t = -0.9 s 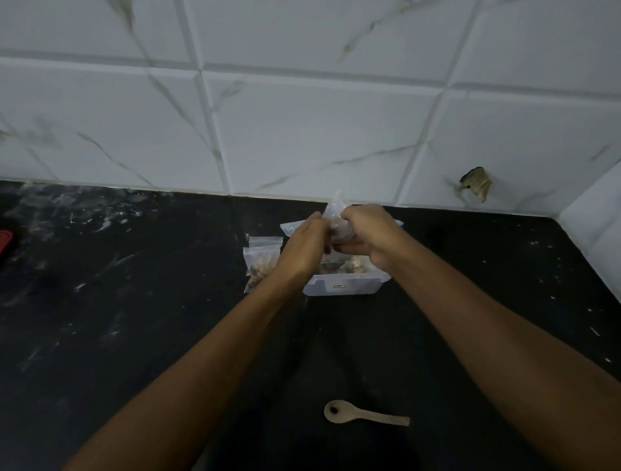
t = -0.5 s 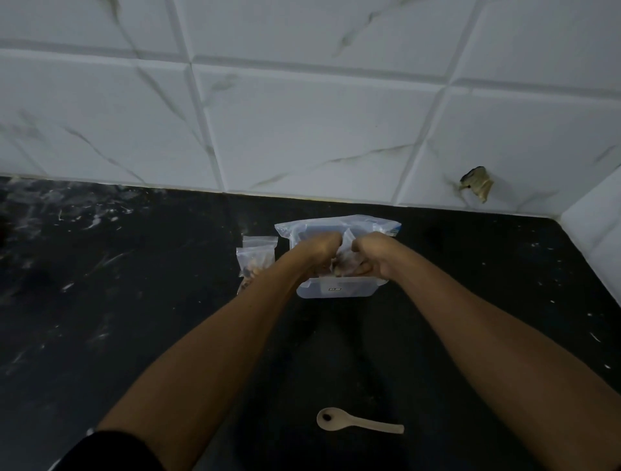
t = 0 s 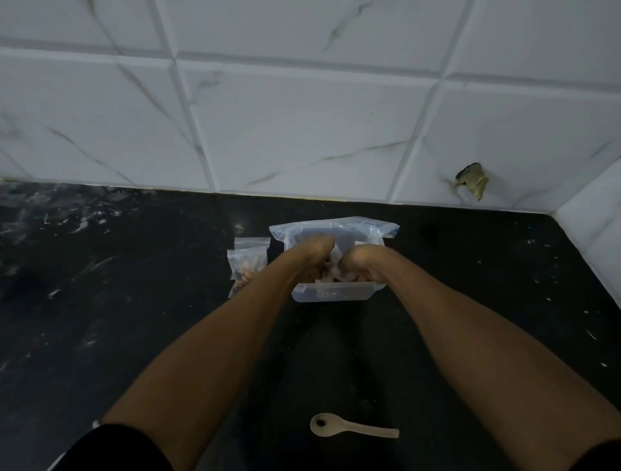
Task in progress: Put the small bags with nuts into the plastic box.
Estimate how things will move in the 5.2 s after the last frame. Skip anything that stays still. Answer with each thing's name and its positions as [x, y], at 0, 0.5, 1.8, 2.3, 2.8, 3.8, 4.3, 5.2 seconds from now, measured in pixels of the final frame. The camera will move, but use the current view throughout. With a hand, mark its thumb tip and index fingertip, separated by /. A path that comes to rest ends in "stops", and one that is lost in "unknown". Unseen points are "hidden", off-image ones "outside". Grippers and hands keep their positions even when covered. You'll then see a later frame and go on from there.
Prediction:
small clear bag of nuts: [336, 264] [349, 265] [347, 267] [347, 267] hidden hidden hidden hidden
small clear bag of nuts: [246, 268] [246, 268] [241, 272] [257, 236] [336, 258] [327, 273] stops
small clear bag of nuts: [252, 244] [252, 244] [252, 244] [252, 244] [252, 244] [252, 244] [252, 244] [245, 230]
left hand: [331, 245]/[332, 262] [342, 245]/[343, 266] [230, 274]/[245, 275] [241, 237]/[265, 223] [325, 231]/[339, 257] [310, 222]/[319, 243] [210, 225]/[229, 242] [227, 204]/[268, 222]
right hand: [338, 271]/[339, 274] [350, 258]/[360, 264] [240, 277]/[250, 273] [250, 234]/[260, 231] [336, 247]/[335, 249] [337, 240]/[342, 242] [241, 235]/[238, 246] [236, 207]/[227, 228]

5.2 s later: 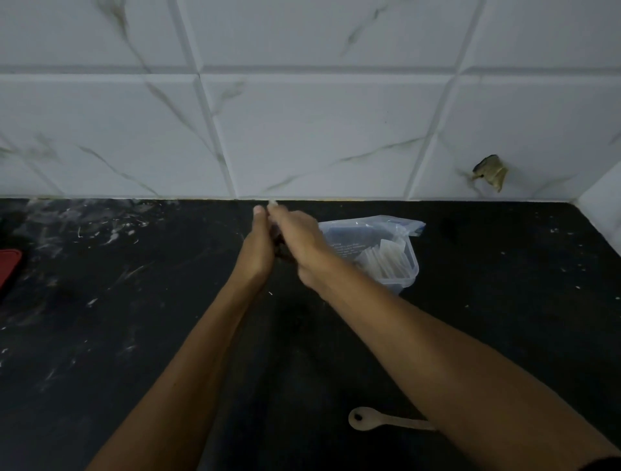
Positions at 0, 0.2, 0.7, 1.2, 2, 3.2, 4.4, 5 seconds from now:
small clear bag of nuts: [276, 231] [334, 232] [356, 256] [350, 262] [351, 266] hidden hidden hidden
clear plastic box: [372, 257] [372, 257] [372, 257] [372, 257] [372, 257] [357, 206] [355, 216] [355, 216]
wooden spoon: [387, 421] [387, 421] [387, 421] [387, 421] [387, 421] hidden [378, 416] [378, 400]
left hand: [259, 207]/[297, 222] [317, 190]/[353, 212] [357, 213]/[367, 251] [357, 209]/[345, 251] [293, 243]/[302, 257] [306, 194]/[328, 204] [298, 333]/[328, 336] [289, 334]/[319, 334]
right hand: [267, 209]/[259, 229] [322, 203]/[314, 214] [346, 220]/[338, 242] [353, 215]/[346, 262] [438, 243]/[425, 256] [405, 195]/[390, 201] [379, 425]/[370, 384] [383, 404]/[374, 395]

